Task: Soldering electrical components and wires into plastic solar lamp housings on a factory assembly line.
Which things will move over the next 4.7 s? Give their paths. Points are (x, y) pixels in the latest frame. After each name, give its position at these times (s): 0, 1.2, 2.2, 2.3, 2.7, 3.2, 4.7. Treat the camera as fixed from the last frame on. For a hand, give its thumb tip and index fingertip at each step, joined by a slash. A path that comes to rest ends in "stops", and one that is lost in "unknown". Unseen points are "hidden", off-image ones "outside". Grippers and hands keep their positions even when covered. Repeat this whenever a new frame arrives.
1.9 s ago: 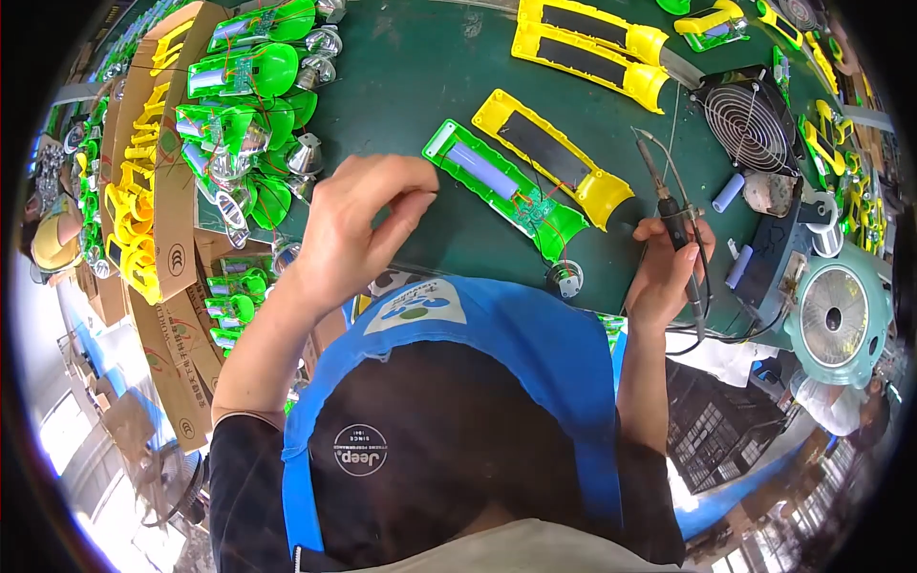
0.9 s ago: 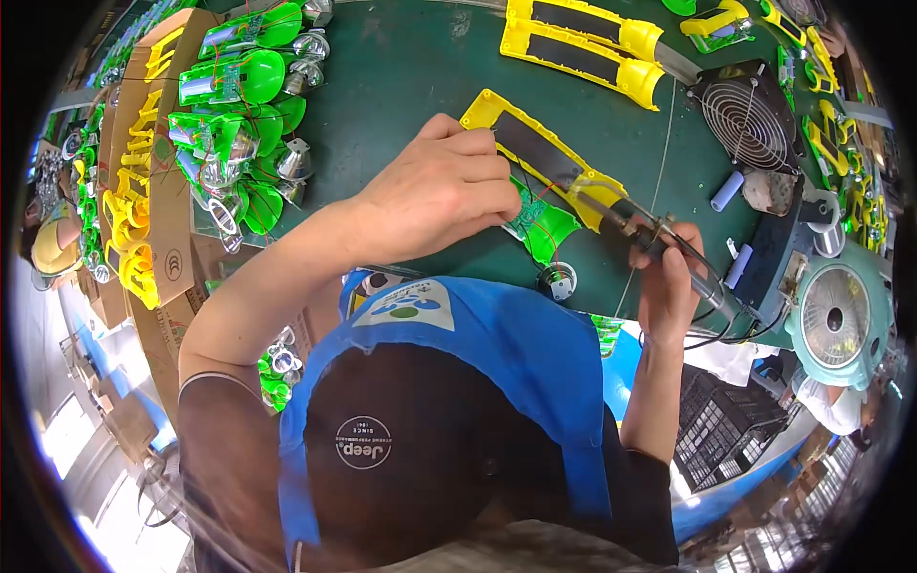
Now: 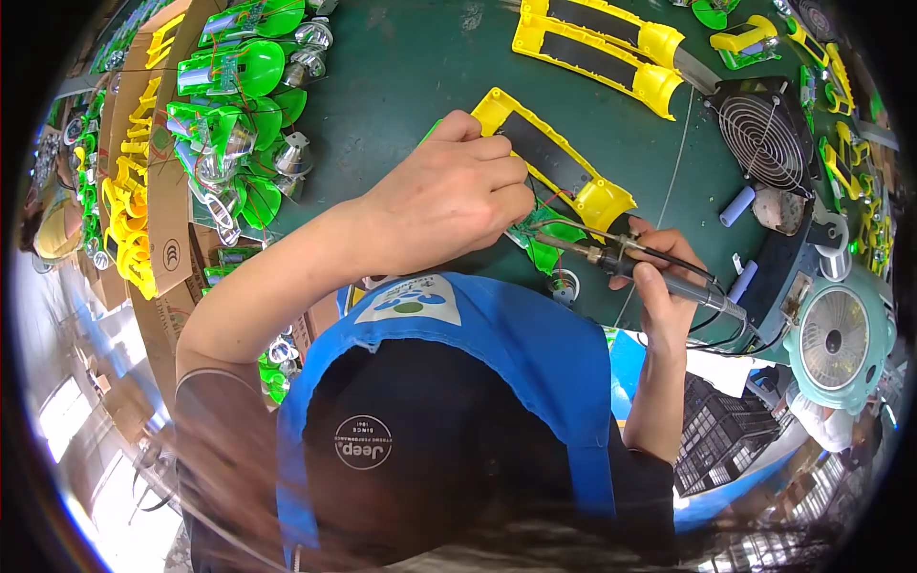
soldering iron with solder feed tube: (638, 268) (668, 137) (672, 224) (670, 216) (691, 210) (693, 210) (654, 209)
green lamp housing with battery and reflector: (519, 215) (508, 206) (735, 17) stops
yellow solar panel cover: (552, 160) (502, 162) outside stops
yellow solar panel cover: (595, 63) (596, 78) (619, 190) (613, 186) (613, 199) (602, 191) (598, 185)
left hand: (494, 218)/(503, 213) (433, 211)/(441, 165) outside outside (640, 5)/outside outside outside
right hand: (637, 261)/(639, 245) (644, 128)/(673, 112) (661, 209)/(677, 193) (659, 202)/(675, 188) (691, 213)/(702, 196) (693, 205)/(694, 184) (629, 212)/(651, 195)

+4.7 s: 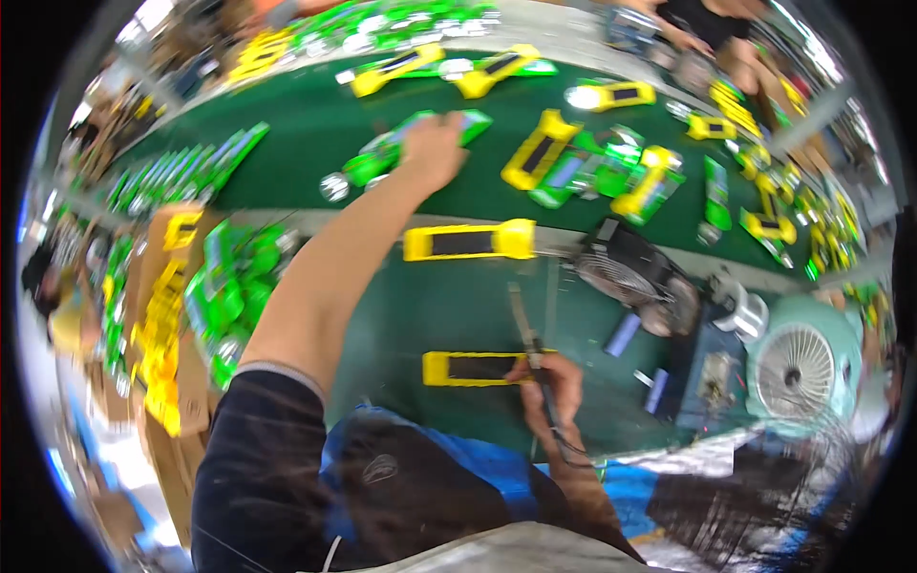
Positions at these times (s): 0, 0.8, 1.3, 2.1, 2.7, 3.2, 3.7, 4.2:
soldering iron with solder feed tube: (539, 370) (537, 354) (568, 400) (544, 403) (531, 411) (537, 398) (543, 320) (520, 299)
yellow solar panel cover: (480, 368) (433, 329) stops
green lamp housing with battery and reflector: (444, 138) (413, 361) (419, 371) (423, 367) (423, 366) (421, 367) (420, 365) (394, 389)
left hand: (461, 151)/(458, 118) (403, 393)/(389, 336) (411, 400)/(420, 378) (434, 370)/(433, 367) (435, 370)/(434, 365) (432, 371)/(433, 367) (435, 372)/(433, 366) (477, 371)/(475, 363)
right hand: (519, 378)/(534, 360) (510, 354)/(528, 335) (584, 409)/(581, 393) (540, 404)/(548, 395) (522, 407)/(536, 400) (544, 404)/(552, 390) (541, 333)/(559, 313) (502, 310)/(516, 282)

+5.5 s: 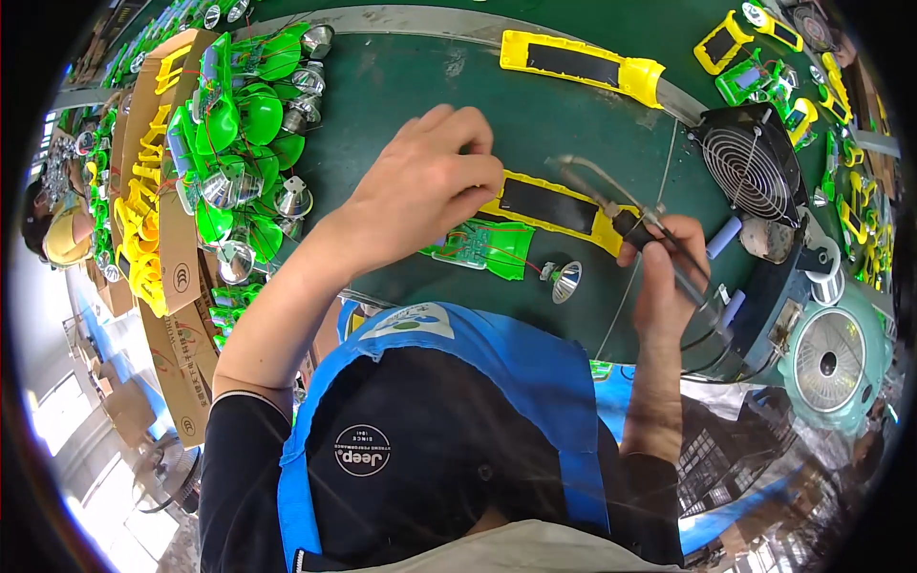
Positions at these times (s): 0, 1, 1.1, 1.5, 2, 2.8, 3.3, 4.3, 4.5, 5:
soldering iron with solder feed tube: (652, 244) (631, 241) (644, 247) (643, 251) (649, 255) (670, 249) (617, 218) (666, 257) (664, 256) (666, 271)
yellow solar panel cover: (552, 206) (539, 211) (543, 212) (547, 211) (552, 210) (562, 212) (523, 213) (515, 216) stops
left hand: (486, 183)/(486, 182) (491, 194)/(485, 198) (494, 191)/(491, 195) (491, 190)/(483, 195) (492, 189)/(490, 197) (504, 238)/(510, 222) (528, 229)/(540, 219) (521, 230)/(526, 223) (512, 236)/(524, 225) (525, 235)/(529, 226)
right hand: (648, 245)/(650, 226) (621, 232)/(625, 224) (648, 242)/(648, 233) (642, 249)/(645, 233) (662, 268)/(659, 246) (684, 271)/(685, 244) (634, 241)/(631, 208) (650, 247)/(646, 236) (644, 246)/(643, 237) (671, 265)/(666, 252)

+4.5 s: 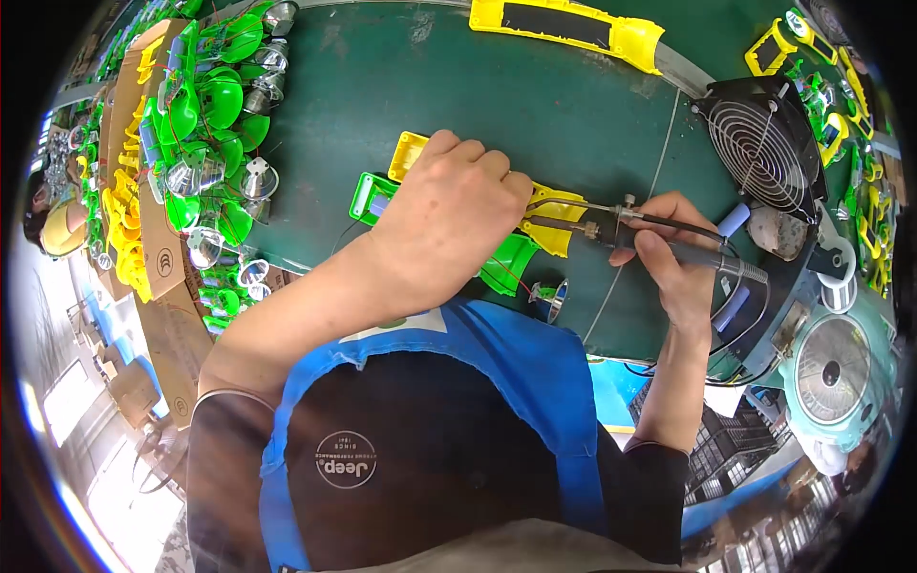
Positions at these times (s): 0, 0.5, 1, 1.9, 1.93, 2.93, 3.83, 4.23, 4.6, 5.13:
soldering iron with solder feed tube: (659, 244) (661, 260) (656, 233) (648, 235) (649, 231) (624, 267) (614, 284) (622, 284) (680, 279) (653, 82)
yellow solar panel cover: (490, 191) (491, 191) (492, 191) (485, 184) (482, 184) (483, 182) (483, 182) (483, 182) (501, 184) (458, 212)
green lamp housing with battery and reflector: (447, 233) (447, 233) (447, 233) (447, 233) (447, 233) (463, 240) (462, 241) (462, 242) (458, 239) (453, 258)
left hand: (484, 214)/(496, 202) (497, 213)/(502, 203) (493, 211)/(500, 200) (335, 268)/(358, 247) (336, 268)/(356, 249) (443, 251)/(446, 251) (446, 244)/(441, 250) (452, 249)/(443, 251) (457, 207)/(455, 193) (401, 254)/(409, 221)
right hand: (636, 231)/(635, 220) (667, 254)/(662, 238) (667, 246)/(666, 222) (660, 264)/(668, 226) (662, 262)/(670, 223) (640, 264)/(630, 244) (619, 280)/(618, 260) (630, 282)/(623, 259) (708, 297)/(689, 259) (622, 71)/(659, 51)

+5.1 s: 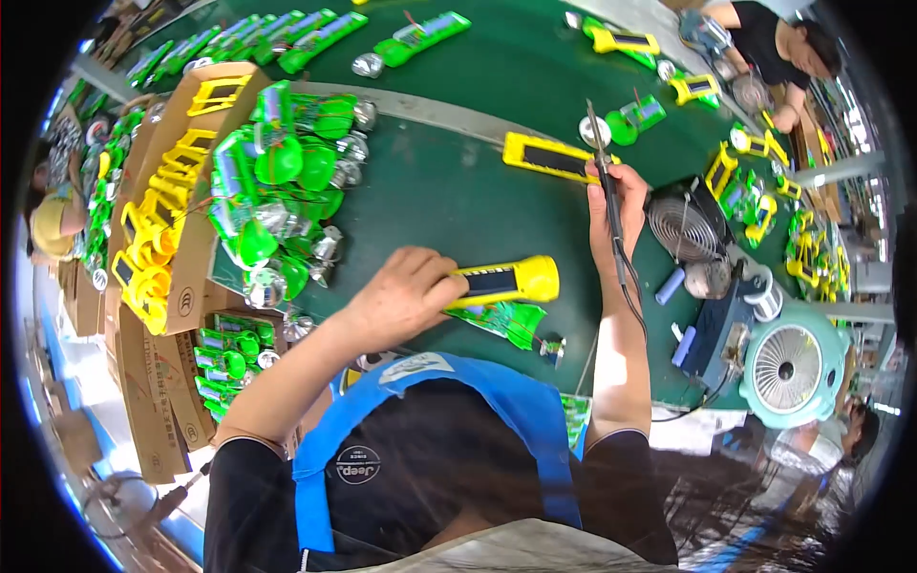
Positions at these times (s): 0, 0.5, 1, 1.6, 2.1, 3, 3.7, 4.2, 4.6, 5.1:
soldering iron with solder feed tube: (609, 193) (604, 272) (598, 278) (593, 239) (668, 358) (594, 339) (596, 337) (603, 325) (615, 315) (648, 297)
yellow solar panel cover: (491, 282) (517, 66) (575, 114) stops
yellow solar panel cover: (556, 160) (551, 240) (550, 247) (524, 216) (541, 213) stops
green lamp housing with battery and reflector: (487, 315) (533, 80) (588, 120) stops
green lamp housing with battery and reflector: (421, 37) (421, 37) (431, 38) (458, 296) (518, 266) (510, 262) (511, 262) (509, 263) (508, 263) (497, 269)
left hand: (439, 318)/(458, 287) (506, 110)/(489, 78) (431, 56)/(452, 28) (485, 307)/(483, 250) (498, 280)/(514, 272) (507, 275)/(514, 270) (506, 276)/(513, 270) (504, 282)/(509, 272) (498, 280)/(509, 273) (561, 295)/(567, 286)
right hand: (590, 189)/(612, 173) (590, 266)/(607, 251) (578, 272)/(598, 256) (579, 225)/(588, 207) (680, 374)/(678, 358) (594, 334)/(596, 331) (597, 338)/(601, 333) (615, 334)/(618, 321) (626, 327)/(630, 315) (653, 307)/(660, 293)

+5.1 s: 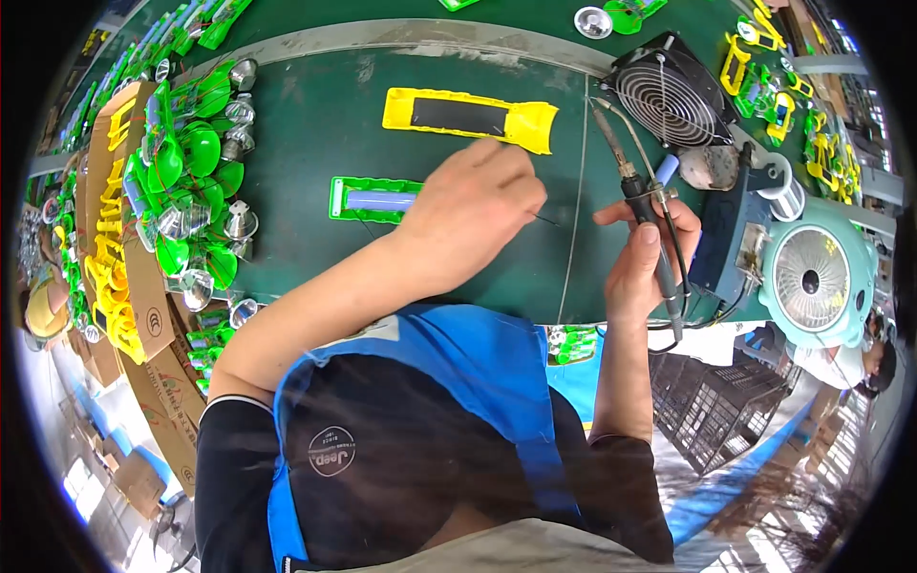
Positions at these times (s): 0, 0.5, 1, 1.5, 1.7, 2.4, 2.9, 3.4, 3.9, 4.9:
soldering iron with solder feed tube: (640, 205) (561, 161) (578, 174) (575, 175) (594, 181) (610, 189) (609, 149) (584, 171) (600, 210) (554, 208)
yellow solar panel cover: (467, 117) (480, 157) (483, 164) (483, 165) (484, 166) (493, 163) (503, 164) (453, 172) stops
left hand: (521, 214)/(524, 202) (420, 158)/(418, 158) (435, 157)/(434, 155) (433, 159)/(434, 156) (432, 156)/(434, 155) (430, 151)/(429, 153) (471, 189)/(475, 179) (465, 188)/(469, 178) (458, 190)/(465, 184) (466, 193)/(467, 186)
right hand: (648, 221)/(657, 198) (545, 171)/(567, 148) (567, 157)/(562, 155) (558, 166)/(556, 163) (579, 170)/(576, 165) (631, 193)/(622, 177) (631, 162)/(625, 146) (613, 182)/(596, 167) (593, 200)/(588, 196) (552, 215)/(567, 191)

